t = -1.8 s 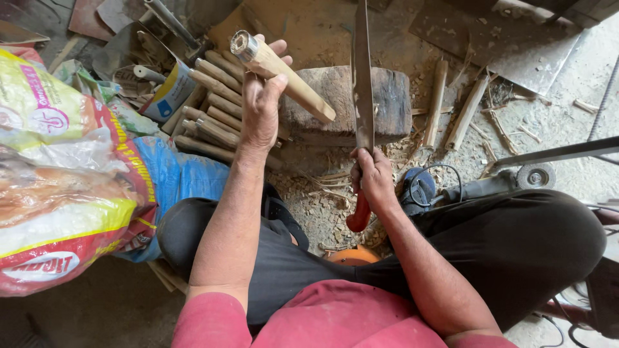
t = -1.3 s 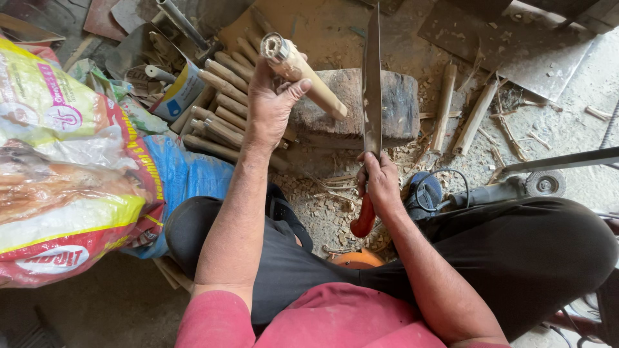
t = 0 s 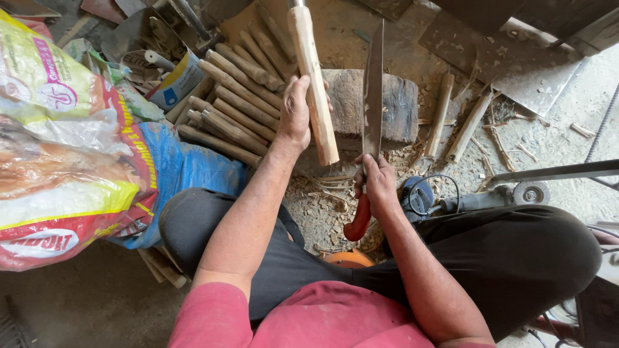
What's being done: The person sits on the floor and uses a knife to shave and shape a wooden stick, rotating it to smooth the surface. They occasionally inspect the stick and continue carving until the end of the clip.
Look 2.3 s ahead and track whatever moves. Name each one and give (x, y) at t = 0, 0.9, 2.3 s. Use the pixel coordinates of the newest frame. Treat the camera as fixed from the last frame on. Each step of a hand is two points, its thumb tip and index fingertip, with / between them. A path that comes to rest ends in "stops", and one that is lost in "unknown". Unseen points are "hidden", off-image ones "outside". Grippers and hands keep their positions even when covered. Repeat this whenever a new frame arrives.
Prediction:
wooden handle with metal ferrule: (312, 77) (323, 69) (293, 122)
large knife with red handle: (372, 128) (368, 130) (357, 118)
left hand: (305, 70)/(318, 80) (338, 95)/(322, 60) (296, 134)/(301, 109)

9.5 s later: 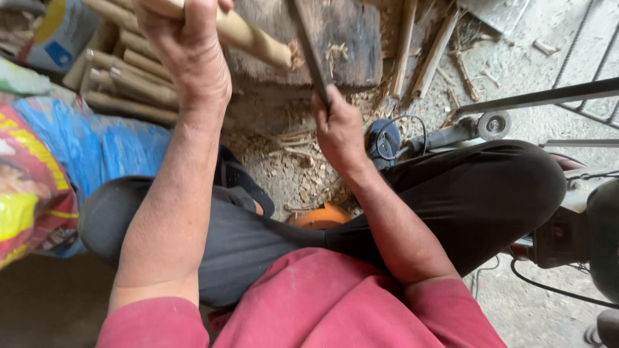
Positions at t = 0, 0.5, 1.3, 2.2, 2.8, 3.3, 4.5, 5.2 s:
wooden handle with metal ferrule: (228, 28) (230, 43) (233, 41) (236, 44) (304, 46) (278, 101) (289, 63) (298, 75)
large knife with red handle: (315, 70) (320, 72) (324, 68) (323, 67) (318, 74) (345, 46) (344, 72) (322, 72)
left hand: outside/(202, 12) (233, 15)/(233, 21) (242, 13)/(239, 15) (251, 42)/(234, 15) (255, 53)/(275, 70) (278, 58)/(276, 27) (306, 90)/(287, 39) (314, 101)/(299, 57)
right hand: (319, 101)/(316, 109) (319, 101)/(317, 108) (321, 99)/(318, 106) (320, 97)/(320, 104) (319, 111)/(318, 104) (340, 100)/(332, 104) (339, 128)/(333, 111) (328, 130)/(325, 108)

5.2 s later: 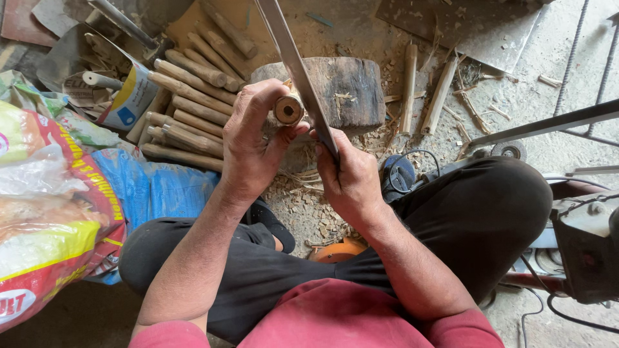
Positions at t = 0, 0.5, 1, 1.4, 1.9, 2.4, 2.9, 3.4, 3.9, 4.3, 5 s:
wooden handle with metal ferrule: (290, 106) (293, 107) (284, 90) (292, 105) (279, 92) (275, 104) (280, 105) (273, 92) (265, 99) (279, 99) (281, 106)
large knife with red handle: (311, 104) (309, 105) (285, 95) (291, 101) (307, 79) (304, 92) (299, 95) (306, 91) (303, 102) (292, 98) (295, 109)
left hand: (306, 126)/(288, 93) (304, 126)/(287, 93) (295, 119)/(276, 91) (292, 122)/(284, 93) (281, 111)/(272, 79) (294, 121)/(264, 91) (291, 121)/(273, 88) (286, 113)/(264, 81) (283, 115)/(261, 86) (288, 118)/(261, 86) (286, 117)/(271, 85)
right hand: (321, 149)/(317, 131) (320, 150)/(316, 133) (319, 147)/(314, 128) (318, 157)/(313, 138) (307, 144)/(301, 141) (317, 143)/(315, 140) (312, 141)/(309, 138) (312, 143)/(306, 142) (303, 146)/(301, 153) (309, 141)/(312, 140) (309, 141)/(311, 141)

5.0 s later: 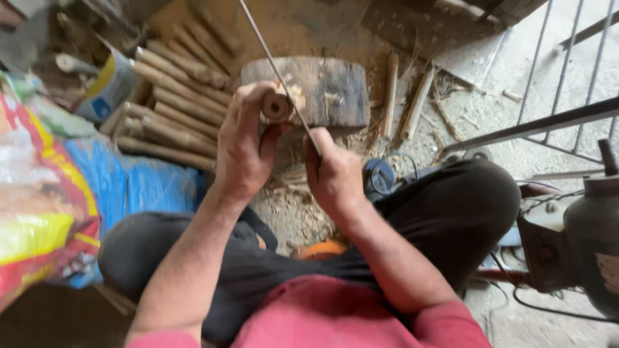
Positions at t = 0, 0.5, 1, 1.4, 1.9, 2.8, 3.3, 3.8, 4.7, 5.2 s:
wooden handle with metal ferrule: (282, 104) (274, 92) (298, 154) (303, 158) (303, 155) (301, 153) (299, 157) (298, 155) (297, 151) (295, 156)
large knife with red handle: (295, 108) (327, 105) (314, 106) (303, 111) (302, 109) (304, 116) (303, 113) (313, 121) (327, 110) (323, 114)
left hand: (286, 116)/(275, 82) (284, 106)/(265, 77) (288, 122)/(286, 118) (293, 122)/(297, 123) (293, 119)/(298, 123) (291, 120)/(298, 127) (291, 118)/(296, 126) (286, 118)/(297, 124) (288, 116)/(301, 125) (286, 119)/(303, 128)
right hand: (308, 141)/(310, 141) (325, 150)/(315, 153) (322, 138)/(323, 138) (316, 142)/(319, 138) (316, 140)/(315, 133) (314, 139)/(315, 138) (314, 139)/(315, 140) (316, 138)/(318, 140) stops

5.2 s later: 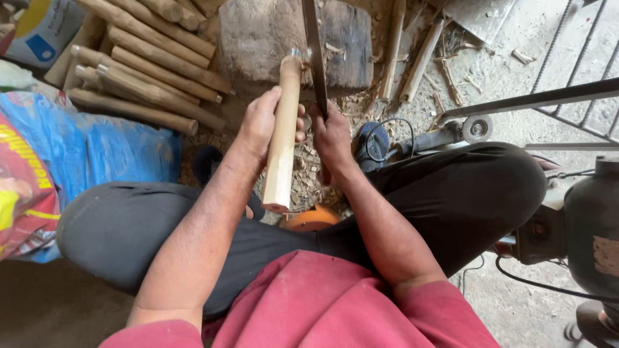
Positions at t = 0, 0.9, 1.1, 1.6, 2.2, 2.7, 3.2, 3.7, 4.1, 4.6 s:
wooden handle with metal ferrule: (284, 132) (287, 134) (285, 128) (280, 124) (273, 130) (274, 110) (280, 51) (277, 69) (283, 83) (279, 91)
large knife with red handle: (319, 82) (307, 82) (323, 78) (320, 76) (298, 84) (300, 80) (313, 97) (334, 72) (340, 90) (324, 96)
left hand: (277, 87)/(295, 98) (281, 80)/(293, 87) (278, 77)/(295, 85) (273, 79)/(292, 86) (264, 75)/(284, 80) (267, 59)/(281, 61) (296, 87)/(283, 35) (295, 92)/(272, 41) (295, 106)/(269, 57) (290, 112)/(268, 61)
right hand: (315, 109)/(312, 111) (308, 106)/(308, 103) (316, 106)/(317, 108) (311, 109)/(311, 108) (303, 112)/(300, 108) (298, 116)/(295, 114) (310, 127)/(309, 137) (326, 134)/(318, 122) (330, 148)/(328, 131) (331, 159)/(333, 144)

